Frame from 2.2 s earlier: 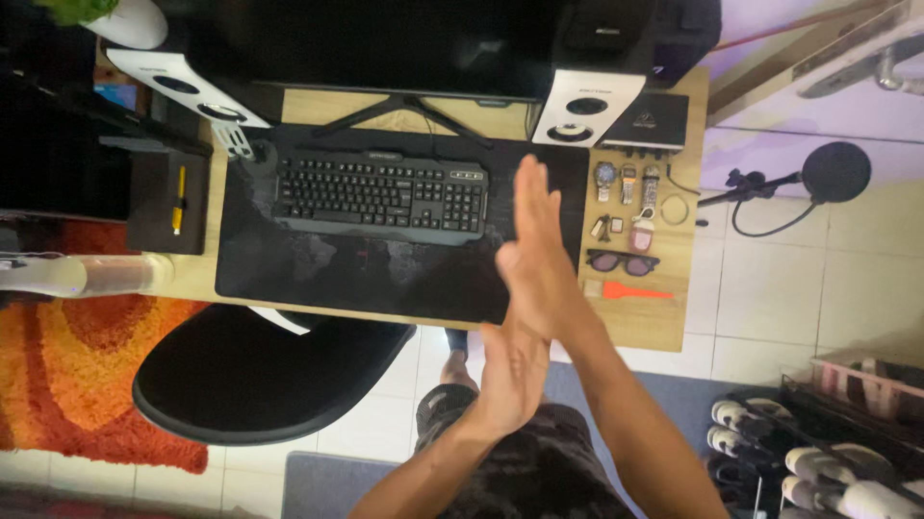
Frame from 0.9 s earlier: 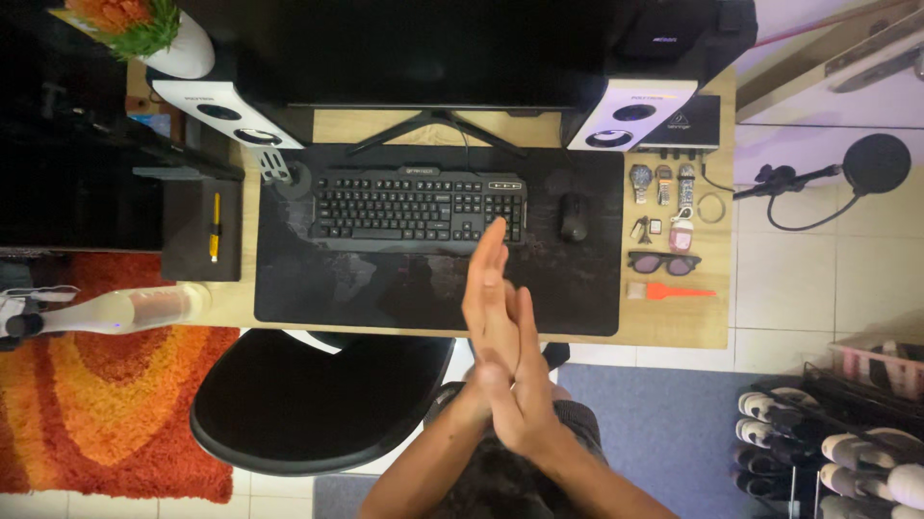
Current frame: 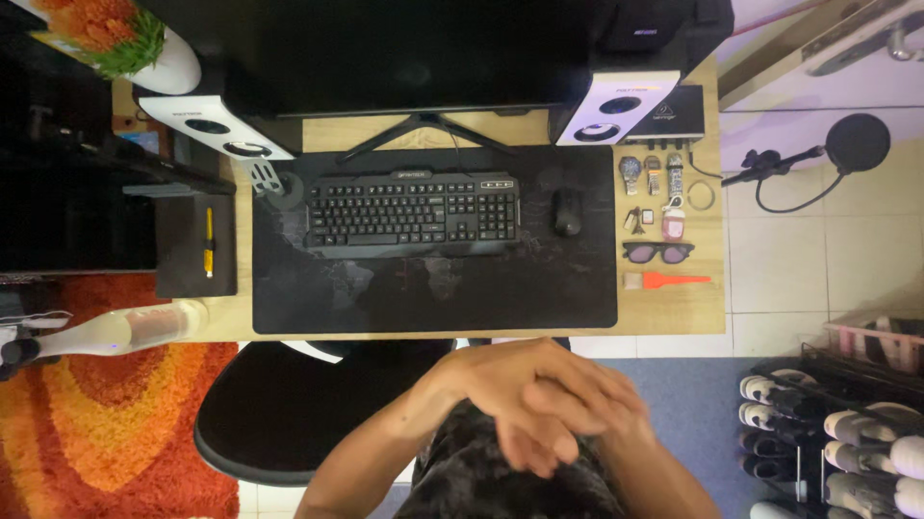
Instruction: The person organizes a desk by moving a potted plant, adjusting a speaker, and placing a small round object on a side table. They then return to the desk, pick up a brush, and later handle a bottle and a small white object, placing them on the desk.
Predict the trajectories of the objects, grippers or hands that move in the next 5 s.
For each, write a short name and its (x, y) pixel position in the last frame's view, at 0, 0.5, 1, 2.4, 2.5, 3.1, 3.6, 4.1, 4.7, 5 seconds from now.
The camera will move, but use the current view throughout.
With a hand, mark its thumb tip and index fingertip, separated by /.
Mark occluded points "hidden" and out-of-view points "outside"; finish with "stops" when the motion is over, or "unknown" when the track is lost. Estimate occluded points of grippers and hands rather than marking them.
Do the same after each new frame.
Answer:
left hand: (574, 455)/(620, 423) (517, 356)/(616, 367) (417, 311)/(469, 236) (682, 435)/(635, 352) (693, 448)/(642, 358) (488, 441)/(500, 461) outside/(453, 514) outside outside outside
right hand: (544, 376)/(495, 389) (515, 404)/(526, 344) (461, 433)/(495, 351) (679, 328)/(626, 281) (670, 340)/(610, 301) (636, 401)/(614, 399) (542, 489)/(532, 478) outside outside/(372, 515) outside

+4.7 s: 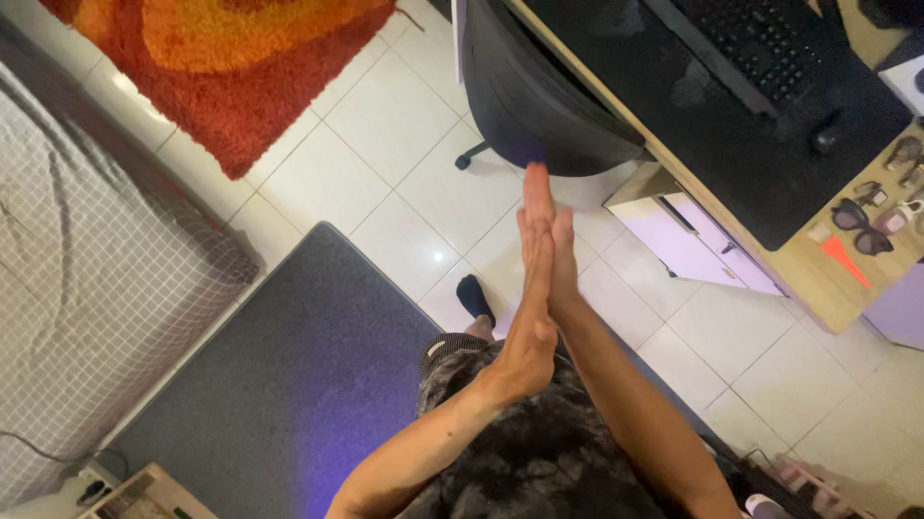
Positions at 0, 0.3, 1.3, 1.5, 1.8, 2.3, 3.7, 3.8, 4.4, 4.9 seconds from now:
black office chair: (537, 104) (537, 104) (537, 104) (537, 104) (537, 104) (537, 104) (523, 70) (523, 68) (528, 67) (527, 61)
left hand: (535, 331)/(539, 232) (528, 234)/(520, 173) (518, 212)/(585, 215) (498, 173)/(540, 191) (509, 89)/(551, 97) (517, 0)/(579, 51) outside outside outside outside
right hand: (572, 212)/(541, 169) (537, 281)/(519, 227) (562, 217)/(491, 226) (621, 161)/(545, 178) (486, 135)/(473, 99) (518, 152)/(513, 76) (613, 144)/(624, 163) stops

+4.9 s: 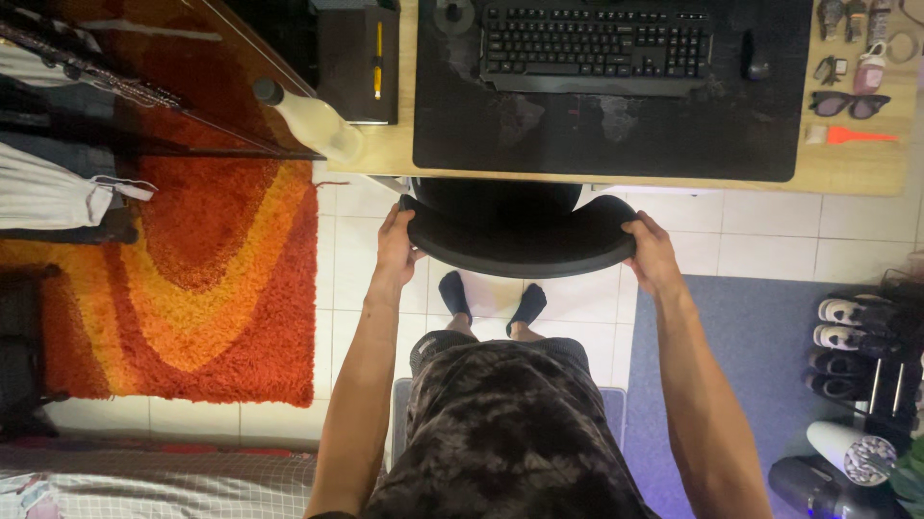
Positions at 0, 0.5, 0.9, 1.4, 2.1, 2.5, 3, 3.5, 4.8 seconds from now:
left hand: (410, 212)/(401, 202) (408, 200)/(403, 188) (406, 202)/(398, 192) (407, 199)/(402, 188) (408, 201)/(403, 190) (446, 213)/(421, 183) (485, 302)/(503, 265) (407, 252)/(387, 220) (471, 311)/(482, 233)
right hand: (629, 225)/(632, 212) (629, 216)/(632, 205) (630, 216)/(633, 204) (629, 217)/(629, 205) (626, 212)/(620, 201) (622, 215)/(644, 199) (540, 303)/(546, 261) (617, 264)/(638, 228) (458, 344)/(462, 245)

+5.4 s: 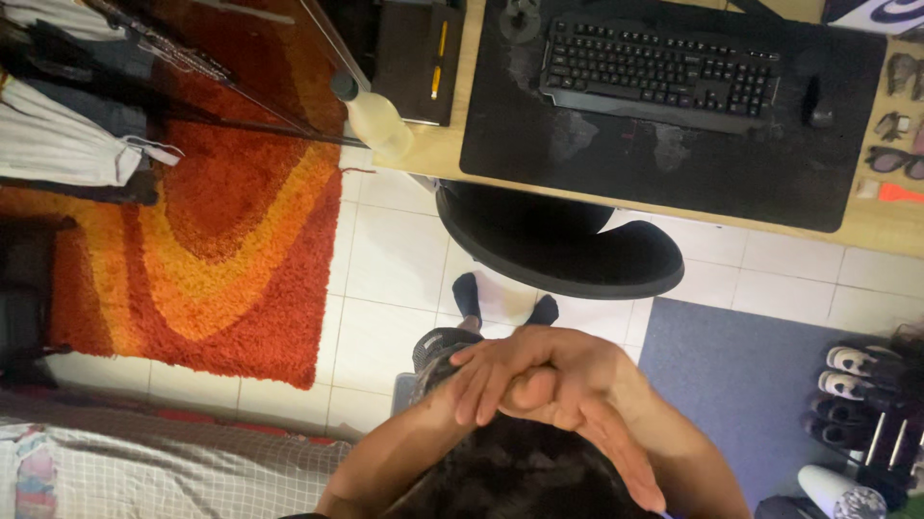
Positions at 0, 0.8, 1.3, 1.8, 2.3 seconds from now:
left hand: (540, 354)/(580, 343) (522, 217)/(525, 183) (522, 268)/(588, 256) (481, 259)/(567, 273) (624, 303)/(694, 341)
right hand: (528, 304)/(463, 300) (609, 369)/(542, 284) (476, 341)/(493, 257) (642, 335)/(652, 271) (720, 331)/(641, 337)

